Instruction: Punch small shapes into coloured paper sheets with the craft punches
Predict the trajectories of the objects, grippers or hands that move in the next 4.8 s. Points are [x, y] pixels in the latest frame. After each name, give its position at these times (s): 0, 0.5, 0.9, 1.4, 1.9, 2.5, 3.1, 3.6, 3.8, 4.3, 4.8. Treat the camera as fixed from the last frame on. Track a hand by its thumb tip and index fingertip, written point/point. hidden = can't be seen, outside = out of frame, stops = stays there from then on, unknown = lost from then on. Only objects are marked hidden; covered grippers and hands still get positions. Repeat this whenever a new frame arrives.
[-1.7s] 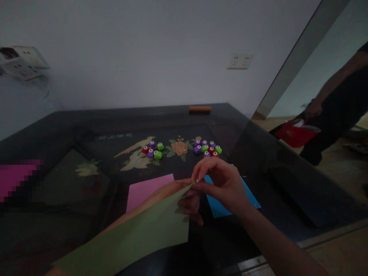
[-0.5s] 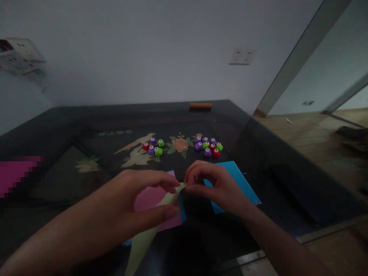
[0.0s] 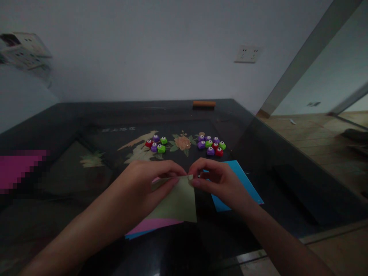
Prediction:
light green paper sheet: [171, 205] [170, 219] [182, 223] [180, 222] [179, 225] [185, 226] [175, 207] [165, 270] [174, 254] [178, 230] [180, 225]
left hand: [176, 178]/[186, 179] [187, 178]/[187, 183] [189, 178]/[189, 182] [191, 181]/[191, 186] [189, 182]/[191, 187] [188, 182]/[188, 190] [173, 180]/[173, 187] [165, 223]/[162, 231] [180, 191]/[179, 198] [183, 184]/[180, 190] [182, 181]/[182, 185]
right hand: [189, 183]/[191, 180] [191, 179]/[193, 183] [194, 180]/[200, 181] [192, 184]/[197, 184] [192, 183]/[195, 186] [194, 183]/[194, 186] [205, 156]/[206, 157] [197, 174]/[195, 176] [197, 174]/[196, 176] [200, 168]/[195, 167] [194, 169]/[190, 167]

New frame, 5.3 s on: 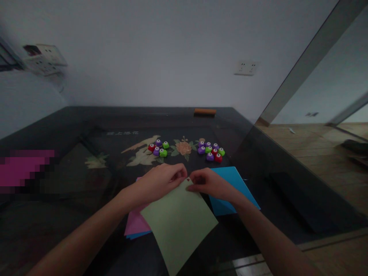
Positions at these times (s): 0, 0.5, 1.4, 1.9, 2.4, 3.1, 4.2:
light green paper sheet: [180, 220] [180, 173] [207, 166] [229, 186] [229, 188] [228, 188] [233, 190]
left hand: [183, 179]/[185, 182] [165, 164]/[167, 165] [168, 158]/[170, 156] [147, 182]/[151, 179] [143, 179]/[147, 178] [144, 181]/[148, 178] [149, 194]/[149, 174]
right hand: [187, 190]/[190, 190] [200, 161]/[200, 158] [230, 173]/[229, 171] [251, 194]/[251, 187] [249, 194]/[250, 187] [248, 195]/[250, 188] [184, 180]/[183, 176]

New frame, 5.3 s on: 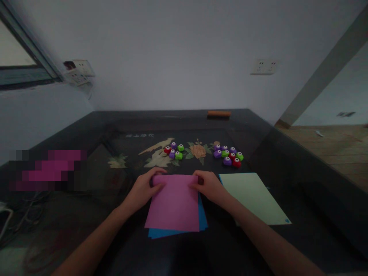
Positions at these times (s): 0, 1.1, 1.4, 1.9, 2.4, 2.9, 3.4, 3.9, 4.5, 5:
light pink paper sheet: [174, 202] [188, 160] [204, 148] [223, 147] [222, 146] [224, 145] [219, 145] [222, 142] [220, 144] [217, 146]
green craft punch: [179, 156] [179, 156] [179, 156] [179, 156] [181, 155] [185, 161] [201, 177] [204, 180] [206, 180] [206, 182]
left hand: [163, 183]/[166, 173] [161, 175]/[167, 184] [164, 175]/[166, 176] [172, 159]/[174, 157] [185, 157]/[181, 153] [192, 164]/[187, 158] [205, 176]/[200, 165] [211, 184]/[208, 177] [212, 186]/[209, 177] [213, 186]/[210, 180]
right hand: [192, 185]/[195, 186] [196, 175]/[199, 177] [206, 165]/[206, 160] [218, 167]/[219, 159] [220, 167]/[219, 160] [223, 164]/[222, 160] [220, 170]/[218, 163] [218, 169]/[220, 164] [217, 170]/[219, 166] [214, 173]/[216, 167]

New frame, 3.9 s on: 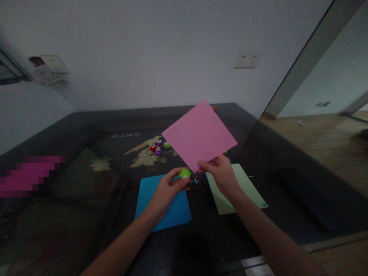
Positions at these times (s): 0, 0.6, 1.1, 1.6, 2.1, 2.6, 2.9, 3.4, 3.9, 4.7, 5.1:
light pink paper sheet: [200, 136] [198, 138] [195, 140] [191, 144] [195, 160] stops
right hand: [197, 162]/[201, 158] [196, 164]/[200, 159] [193, 166]/[197, 160] [191, 168]/[192, 165] [191, 169]/[192, 169] [193, 169]/[193, 172] [193, 169]/[194, 173] [192, 171]/[193, 176] stops

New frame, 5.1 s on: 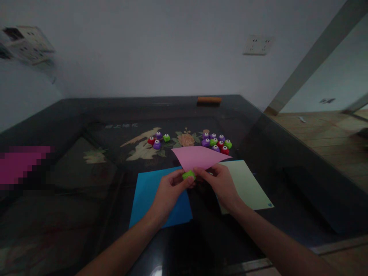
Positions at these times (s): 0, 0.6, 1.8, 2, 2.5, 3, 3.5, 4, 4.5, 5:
light pink paper sheet: [199, 156] [200, 157] [204, 156] [204, 156] [207, 155] [209, 153] [221, 151] [254, 139] [265, 142] [264, 142]
green craft punch: [189, 176] [190, 176] [192, 175] [192, 175] [193, 175] [190, 172] [188, 170] [193, 161] [206, 149] [208, 146]
left hand: [196, 177]/[196, 171] [196, 177]/[196, 171] [199, 175]/[200, 170] [200, 177]/[199, 171] [198, 177]/[195, 169] [196, 175]/[194, 167] [195, 173]/[193, 163] [199, 166]/[198, 157] [210, 150]/[207, 146] [211, 146]/[209, 141]
right hand: [194, 169]/[194, 173] [195, 169]/[195, 173] [199, 168]/[198, 172] [199, 167]/[199, 172] [202, 166]/[201, 168] [206, 162]/[207, 163] [215, 158]/[215, 159] [251, 149]/[247, 150] [265, 150]/[259, 149] [267, 148]/[260, 148]

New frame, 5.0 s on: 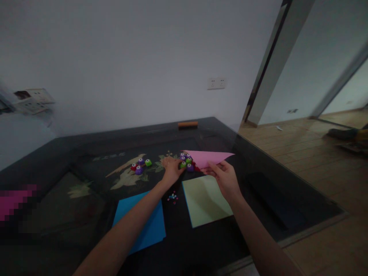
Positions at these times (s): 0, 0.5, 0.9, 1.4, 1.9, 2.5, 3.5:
light pink paper sheet: [208, 158] [206, 160] [185, 166] [184, 172] [203, 184] [206, 198] [206, 199]
left hand: [185, 165]/[184, 160] [178, 161]/[180, 160] [164, 159]/[170, 163] [167, 177]/[167, 169] [187, 197]/[188, 195] [190, 208]/[193, 207] [185, 198]/[180, 179]
right hand: [208, 162]/[208, 163] [210, 161]/[209, 165] [195, 174]/[199, 181] [197, 172]/[200, 172] [215, 180]/[217, 175] [219, 188]/[219, 185] [221, 186]/[220, 178]

